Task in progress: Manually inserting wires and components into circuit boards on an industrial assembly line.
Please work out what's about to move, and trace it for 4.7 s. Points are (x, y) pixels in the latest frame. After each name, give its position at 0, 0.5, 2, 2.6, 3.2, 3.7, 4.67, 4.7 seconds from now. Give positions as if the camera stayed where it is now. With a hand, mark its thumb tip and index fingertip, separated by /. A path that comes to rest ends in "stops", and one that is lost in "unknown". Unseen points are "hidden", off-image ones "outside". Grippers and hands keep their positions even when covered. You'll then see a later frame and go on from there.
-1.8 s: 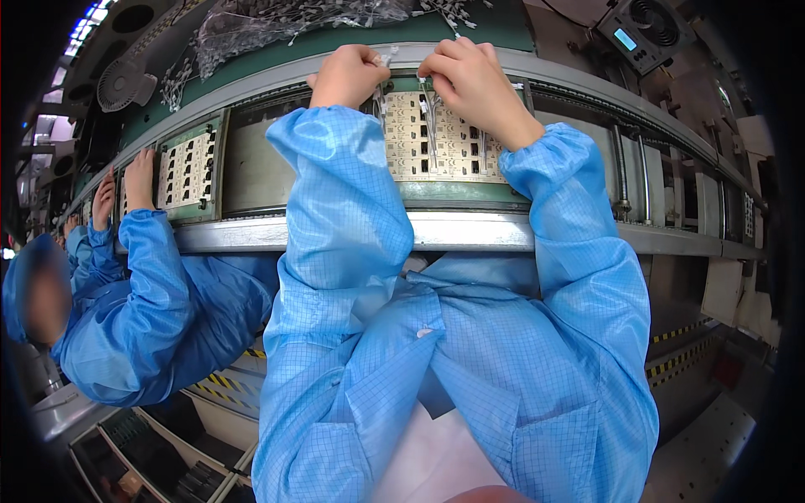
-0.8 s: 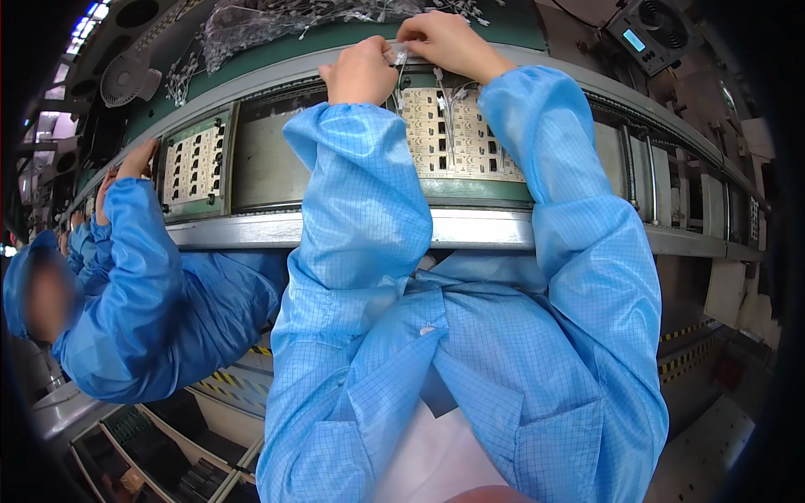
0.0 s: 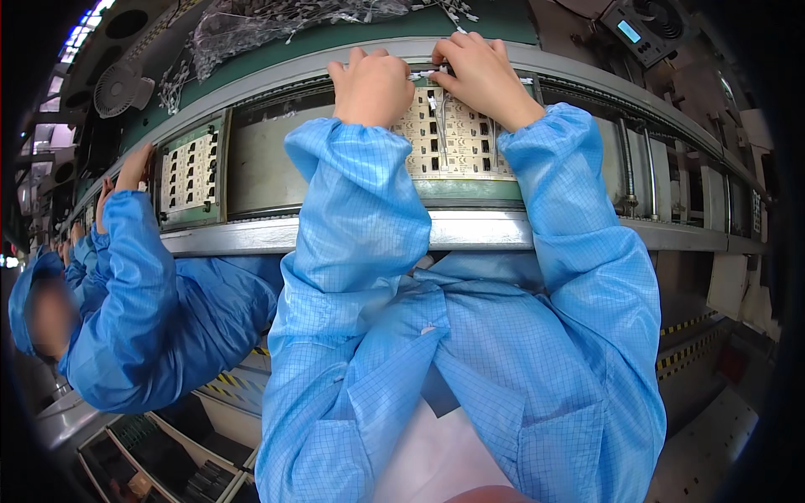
green carrier with circuit board panel: (450, 135) (450, 135) (655, 152) (676, 155) (751, 195) stops
green carrier with circuit board panel: (190, 174) (190, 174) (190, 174) (190, 174) (259, 145) (320, 126) (451, 132) (451, 132)
left hand: (396, 82)/(401, 79) (391, 74)/(406, 67) (259, 69)/(259, 60) (209, 161)/(202, 162) (307, 158)/(281, 161) (386, 151)/(360, 154) (424, 8)/outside (437, 4)/outside
right hand: (439, 70)/(439, 62) (436, 53)/(427, 50) (634, 172)/(632, 171) (661, 155)/(658, 157) (632, 117)/(631, 118) (547, 60)/(543, 56) (493, 30)/(479, 11) (488, 30)/(475, 11)

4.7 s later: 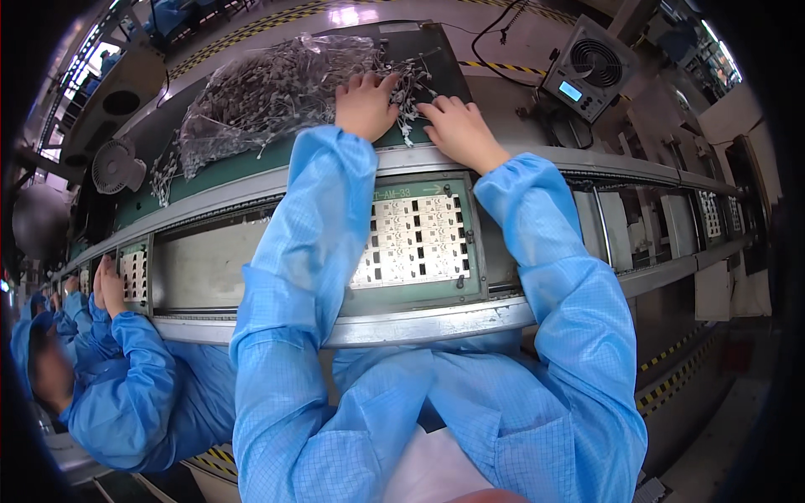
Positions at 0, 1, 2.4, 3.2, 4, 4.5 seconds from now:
short wire with white connector: hidden hidden hidden (393, 135) (328, 203) (306, 173)
left hand: (391, 107)/(393, 79) (404, 90)/(408, 73) (377, 67)/(378, 60) (351, 153)/(355, 143) (362, 228)/(353, 199) (329, 185)/(321, 183)
right hand: (437, 129)/(424, 111) (427, 140)/(424, 135) (420, 91)/(419, 95) (431, 115)/(417, 113) (352, 206)/(354, 203) (399, 115)/(409, 105)

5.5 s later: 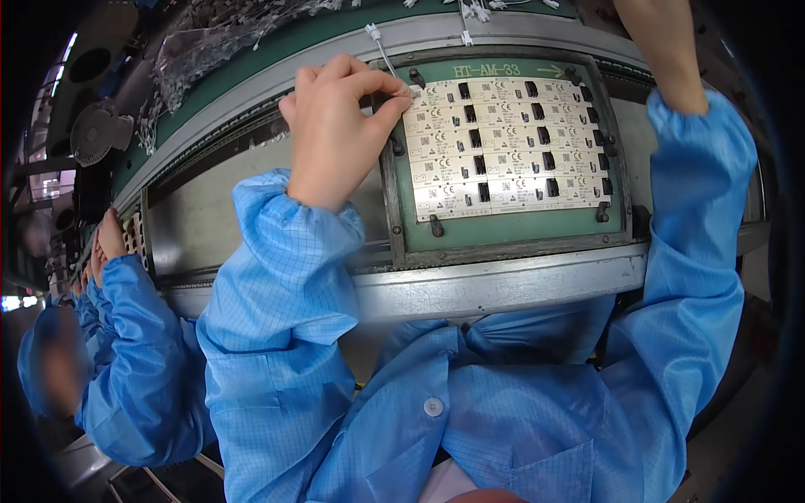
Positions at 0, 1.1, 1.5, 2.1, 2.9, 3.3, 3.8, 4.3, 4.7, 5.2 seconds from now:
short wire with white connector: (386, 58) (392, 64) (403, 63) stops
short wire with white connector: hidden hidden outside (514, 4) (466, 44) (474, 46) (478, 57) stops
short wire with white connector: hidden hidden hidden outside (354, 47) (353, 46) (368, 22) (365, 84) (398, 50) (399, 59)
short wire with white connector: hidden hidden hidden hidden hidden hidden hidden outside outside (544, 27)
left hand: (401, 104)/(398, 97) (385, 109)/(389, 100) (407, 57)/(406, 46) outside (360, 43)/(380, 44) (367, 59)/(368, 48) (400, 91)/(394, 78) (412, 118)/(421, 107) (423, 111)/(424, 96) (412, 85)/(399, 75)

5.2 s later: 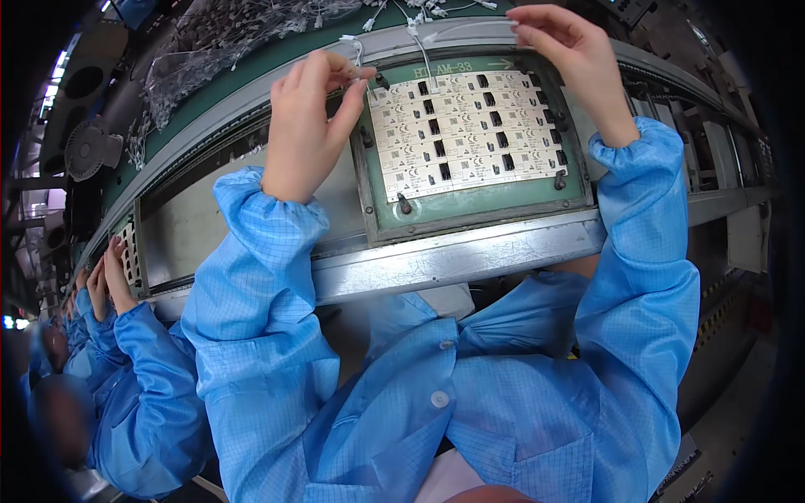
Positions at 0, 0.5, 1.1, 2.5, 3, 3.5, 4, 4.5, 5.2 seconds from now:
short wire with white connector: (355, 65) (364, 80) (355, 78) (373, 78) stops
short wire with white connector: (484, 23) (409, 82) (435, 55) hidden hidden hidden (471, 21) (503, 12) (525, 14)
left hand: (367, 86)/(356, 79) (373, 121)/(367, 115) (372, 115)/(367, 109) (375, 110)/(369, 111) (374, 120)/(365, 115) (371, 127)/(365, 123) (344, 193)/(374, 163) (316, 189)/(340, 178) (446, 18)/(424, 9)
right hand: (520, 27)/(515, 21) (457, 74)/(455, 64) (484, 47)/(487, 48) (496, 29)/(497, 29) (498, 33)/(502, 31) (501, 34)/(502, 32) (513, 25)/(515, 21) (538, 18)/(535, 14) (562, 22)/(554, 14)

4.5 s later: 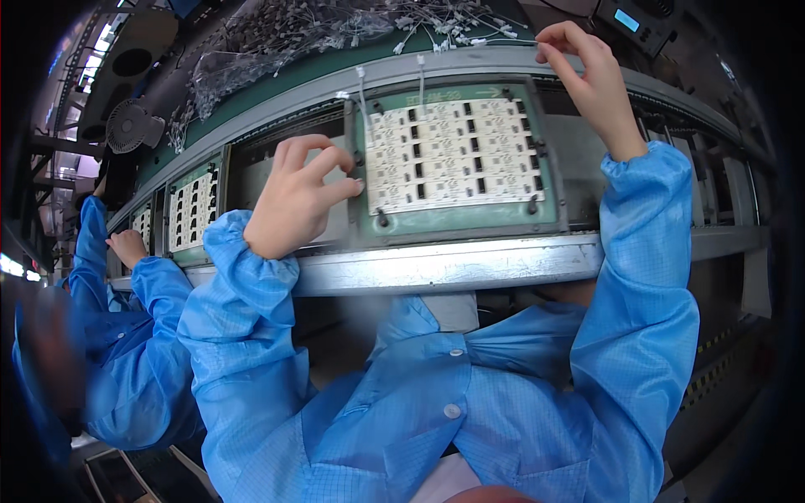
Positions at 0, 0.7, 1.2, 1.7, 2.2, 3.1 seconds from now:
short wire with white connector: (508, 40) (530, 42) (535, 40) (482, 62) (476, 70) (484, 72)
short wire with white connector: hidden hidden (428, 27) (348, 77) (351, 127) (341, 103)
left hand: (325, 194)/(346, 186) (464, 41)/(445, 31) (429, 26)/(425, 22) (359, 70)/(391, 48) (356, 81)/(364, 76) (341, 84)/(362, 68)
right hand: (541, 45)/(540, 41) (567, 50)/(561, 41) (568, 45)/(563, 39) (505, 85)/(504, 76) (504, 106)/(501, 102) (503, 106)/(503, 103)

